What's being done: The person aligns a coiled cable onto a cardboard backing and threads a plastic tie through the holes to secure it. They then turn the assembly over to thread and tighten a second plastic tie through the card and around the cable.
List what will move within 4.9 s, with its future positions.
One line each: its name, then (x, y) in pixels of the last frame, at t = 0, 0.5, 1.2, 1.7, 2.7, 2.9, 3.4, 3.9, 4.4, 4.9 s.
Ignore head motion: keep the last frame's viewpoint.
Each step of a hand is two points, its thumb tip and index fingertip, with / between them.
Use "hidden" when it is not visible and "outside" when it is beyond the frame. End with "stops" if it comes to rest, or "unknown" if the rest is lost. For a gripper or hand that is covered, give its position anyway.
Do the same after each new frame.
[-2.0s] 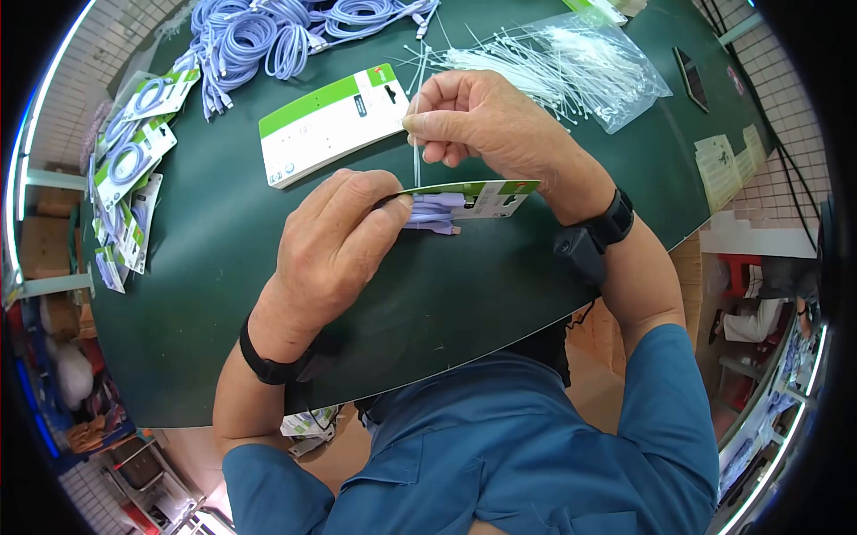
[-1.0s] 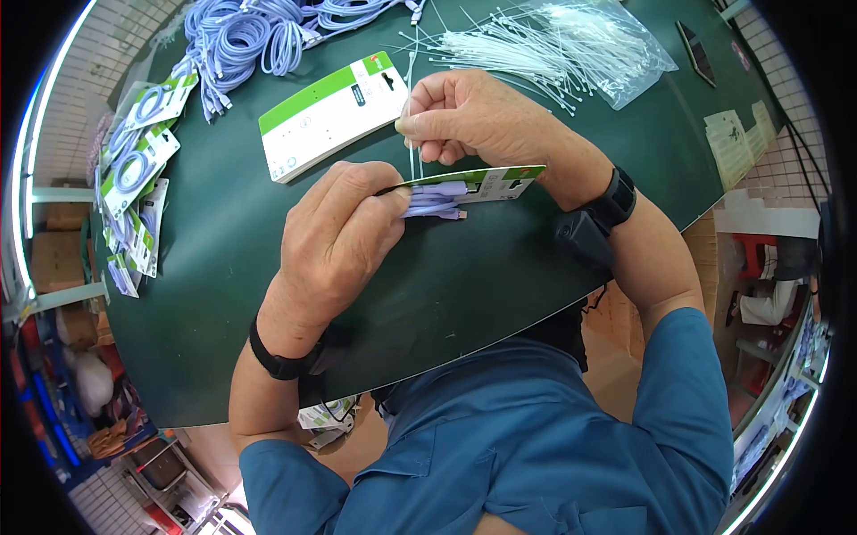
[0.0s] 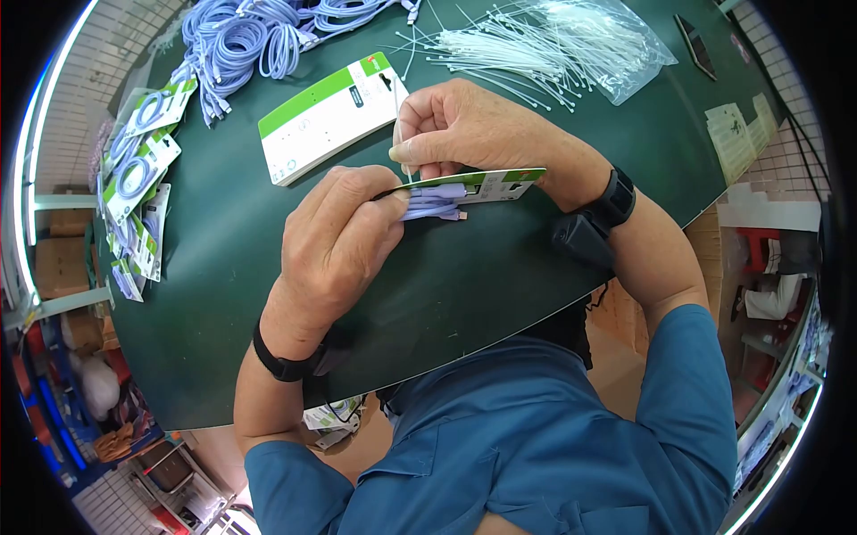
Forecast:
green and white backing card: (465, 186) (467, 188) (461, 185) (447, 205) (422, 227) (423, 229) (425, 229) (422, 226) (414, 223) (400, 216)
coiled lavender USB cable: (432, 202) (433, 203) (433, 205) (413, 226) (414, 226) (416, 226) (418, 228) (411, 226) (407, 222) (394, 215)
white zip tie: (400, 136) (402, 134) (420, 220) (421, 181) (384, 166) (388, 164) (388, 162) (384, 167) (401, 200) (380, 169)
right hand: (397, 154)/(406, 157) (395, 155)/(406, 158) (411, 174)/(405, 186) (416, 161)/(396, 154) (381, 154)/(387, 149) (384, 145)/(391, 144) (379, 136)/(386, 134) (379, 160)/(369, 145) (418, 206)/(384, 204) (410, 184)/(378, 186)

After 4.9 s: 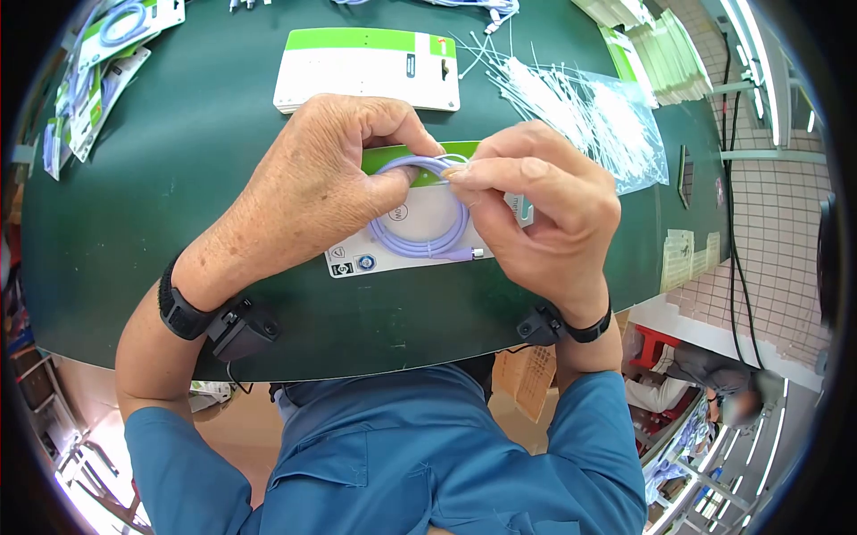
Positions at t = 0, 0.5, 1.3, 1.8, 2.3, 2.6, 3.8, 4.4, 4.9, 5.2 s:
green and white backing card: (426, 211) (420, 206) (409, 220) (453, 195) (467, 198) (468, 212) (474, 129) (444, 86) (443, 83) (425, 108)
coiled lavender USB cable: (419, 207) (412, 202) (405, 213) (421, 198) (429, 201) (430, 215) (429, 158) (427, 117) (431, 119) (414, 144)
white zip tie: (453, 159) (442, 174) (429, 177) (428, 154) (423, 158) (426, 171) (421, 125) hidden hidden hidden
left hand: (393, 173)/(419, 159) (392, 167)/(415, 150) (401, 175)/(419, 161) (401, 156)/(429, 142) (406, 160)/(435, 139) (408, 179)/(445, 150) (409, 145)/(422, 96) (392, 81)/(405, 73) (428, 103)/(433, 46) (413, 110)/(423, 84)
right hand: (465, 187)/(453, 177) (455, 196)/(471, 206) (443, 209)/(434, 213) (553, 100)/(555, 77) (492, 212)/(442, 137) (450, 170)/(456, 158) (515, 90)/(504, 83) (473, 125)/(449, 90) (468, 117)/(438, 96) (456, 131)/(427, 110)

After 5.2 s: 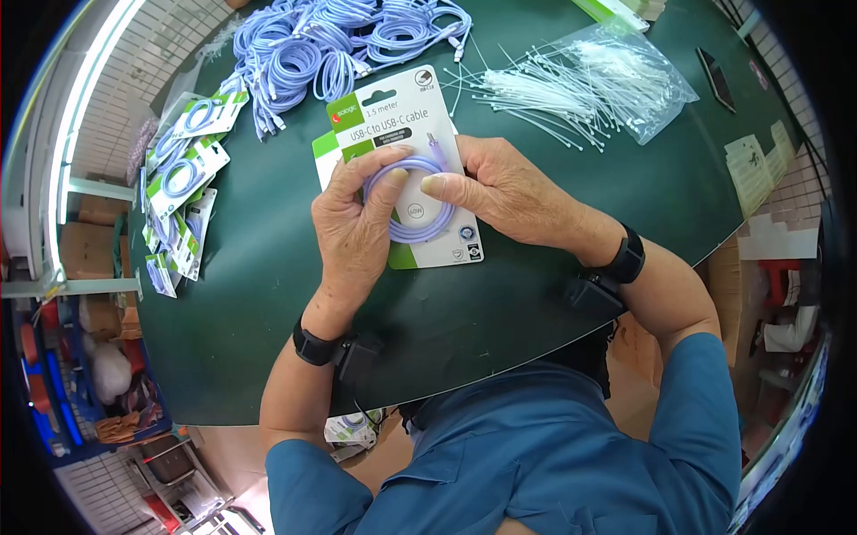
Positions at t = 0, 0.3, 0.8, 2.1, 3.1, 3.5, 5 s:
green and white backing card: (407, 170) (409, 163) (422, 124) (402, 167) (450, 215) (405, 182) (369, 162)
coiled lavender USB cable: (412, 199) (415, 189) (419, 151) (407, 182) (475, 225) hidden hidden
white zip tie: hidden hidden (376, 143) (449, 177) hidden hidden hidden
white zip tie: hidden hidden hidden (524, 115) (533, 124) (515, 131) (489, 214)
left hand: (402, 175)/(401, 151) (393, 164)/(386, 135) (409, 187)/(401, 144) (376, 175)/(371, 149) (440, 233)/(429, 194) (398, 222)/(370, 189) (394, 201)/(374, 203)
right hand: (426, 180)/(412, 169) (428, 170)/(416, 162) (454, 116)/(441, 96) (514, 109)/(519, 99) (514, 99)/(521, 96) (495, 97)/(490, 99) (450, 207)/(442, 197)

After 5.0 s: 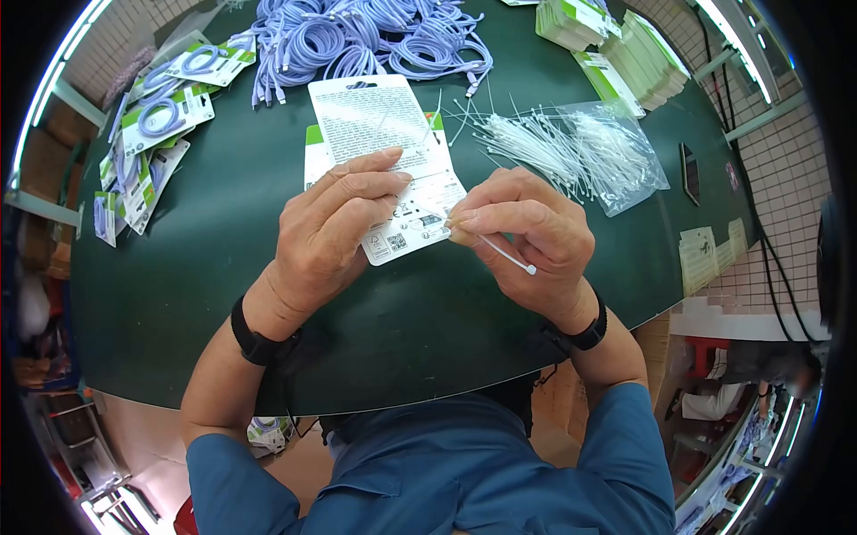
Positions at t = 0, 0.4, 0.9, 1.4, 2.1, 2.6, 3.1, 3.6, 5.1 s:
green and white backing card: (386, 166) (398, 184) (488, 277) (413, 231) (426, 240) (414, 214) (418, 215) (420, 220) (433, 240)
coiled lavender USB cable: hidden hidden (482, 296) (410, 231) (425, 241) (422, 211) (424, 215) (424, 218) (435, 241)
white zip tie: (495, 247) (474, 242) (507, 229) (418, 216) (445, 232) (432, 224) (428, 231) (425, 234) (445, 214)
left hand: (394, 211)/(381, 208) (405, 233)/(399, 230) (459, 287)/(460, 275) (371, 166)/(397, 154) (421, 225)/(424, 177) (399, 192)/(401, 152) (397, 193)/(401, 154) (400, 197)/(405, 157) (417, 222)/(424, 178)
right hand: (455, 232)/(463, 221) (448, 243)/(450, 231) (491, 275)/(482, 251) (443, 232)/(432, 219) (439, 216)/(451, 215) (435, 248)/(450, 245) (426, 271)/(449, 266) (424, 263)/(438, 265) (459, 228)/(453, 226)

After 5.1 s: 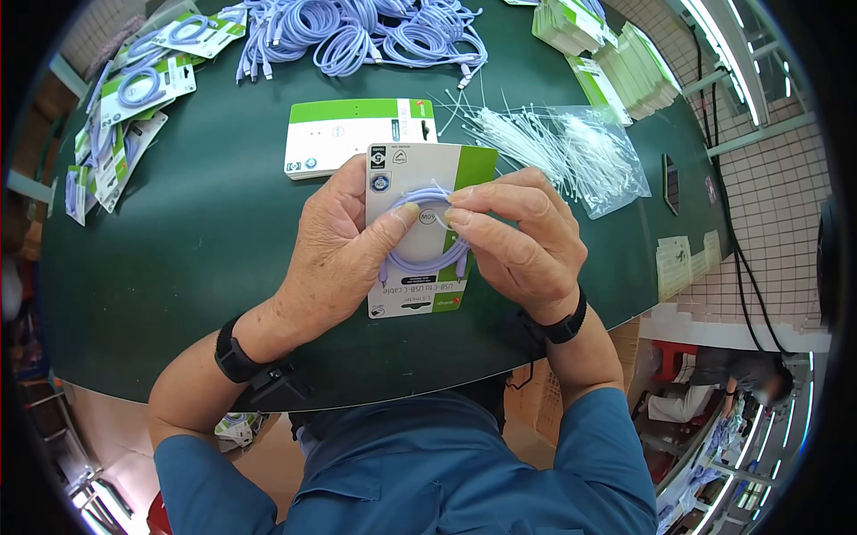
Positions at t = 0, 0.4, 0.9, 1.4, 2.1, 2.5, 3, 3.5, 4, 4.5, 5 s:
green and white backing card: (424, 230) (423, 231) (422, 239) (414, 240) (447, 253) (449, 251) (442, 263) (402, 217) (412, 235) (406, 215) (405, 213)
coiled lavender USB cable: (427, 231) (426, 231) (424, 244) (420, 244) (447, 265) (451, 264) (443, 278) (406, 220) (415, 233) (409, 210) (407, 209)
white zip tie: (442, 203) (442, 205) (449, 225) (447, 226) (455, 247) (451, 239) (429, 239) (402, 173) (416, 194) (404, 165) (401, 164)
left hand: (410, 209)/(419, 164) (410, 210)/(419, 165) (421, 222)/(422, 176) (423, 221)/(420, 173) (439, 251)/(434, 191) (445, 247)/(437, 182) (450, 261)/(426, 204) (408, 177)/(382, 145) (409, 200)/(398, 156) (398, 174)/(387, 136) (396, 171)/(386, 135)
right hand: (453, 219)/(452, 216) (452, 209)/(455, 205) (450, 207)/(451, 199) (455, 213)/(447, 197) (467, 201)/(446, 199) (464, 188)/(458, 191) (445, 173)/(456, 179) (503, 144)/(483, 143) (432, 201)/(419, 172) (436, 198)/(423, 175) (434, 196)/(420, 180)

